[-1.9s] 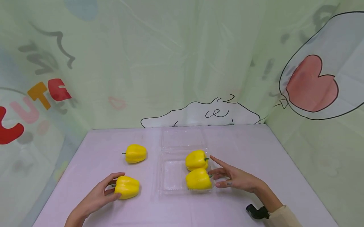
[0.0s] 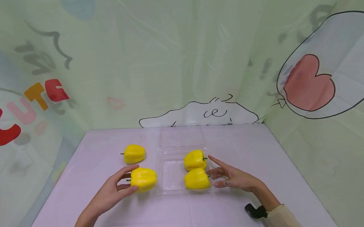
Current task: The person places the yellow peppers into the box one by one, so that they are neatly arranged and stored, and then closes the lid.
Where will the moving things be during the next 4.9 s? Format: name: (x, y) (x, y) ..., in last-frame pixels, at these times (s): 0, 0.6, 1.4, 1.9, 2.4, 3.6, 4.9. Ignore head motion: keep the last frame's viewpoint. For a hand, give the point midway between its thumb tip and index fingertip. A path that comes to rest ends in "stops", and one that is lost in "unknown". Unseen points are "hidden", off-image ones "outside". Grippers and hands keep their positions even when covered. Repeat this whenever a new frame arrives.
yellow bell pepper: (143, 180) (154, 178) (168, 178) (171, 177) (172, 178) (173, 180) (173, 181)
left hand: (149, 176) (159, 173) (173, 173) (176, 172) (177, 172) (178, 176) (180, 178)

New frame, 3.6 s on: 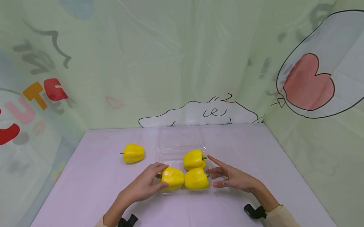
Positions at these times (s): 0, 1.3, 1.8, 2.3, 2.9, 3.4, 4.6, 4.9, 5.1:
left hand: (178, 175) (180, 177) (180, 177) (180, 178) (180, 177) (178, 171) (137, 149) stops

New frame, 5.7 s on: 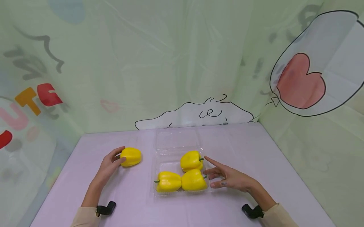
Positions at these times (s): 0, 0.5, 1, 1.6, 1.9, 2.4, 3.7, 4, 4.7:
yellow bell pepper: (131, 157) (131, 157) (135, 155) (144, 151) (151, 152) (161, 156) (168, 159) stops
left hand: (134, 152) (134, 152) (138, 150) (147, 148) (153, 150) (164, 153) (171, 156) (173, 158) (174, 158)

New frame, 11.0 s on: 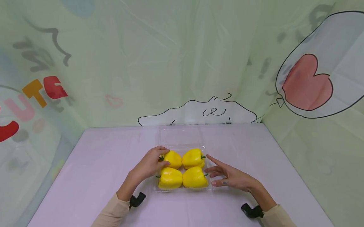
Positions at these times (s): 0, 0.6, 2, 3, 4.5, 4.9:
left hand: (178, 157) (178, 157) (179, 157) (170, 146) (167, 139) (166, 138)

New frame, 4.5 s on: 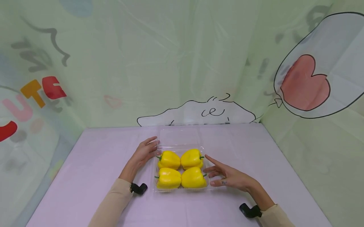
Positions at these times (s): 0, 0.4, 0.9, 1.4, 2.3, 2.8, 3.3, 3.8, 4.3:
clear plastic box with hinged lid: (180, 160) (180, 158) (181, 155) (180, 156) (181, 163) (182, 168) stops
left hand: (165, 139) (165, 138) (165, 136) (164, 138) (157, 146) (161, 159) (162, 171) (163, 190) (163, 192)

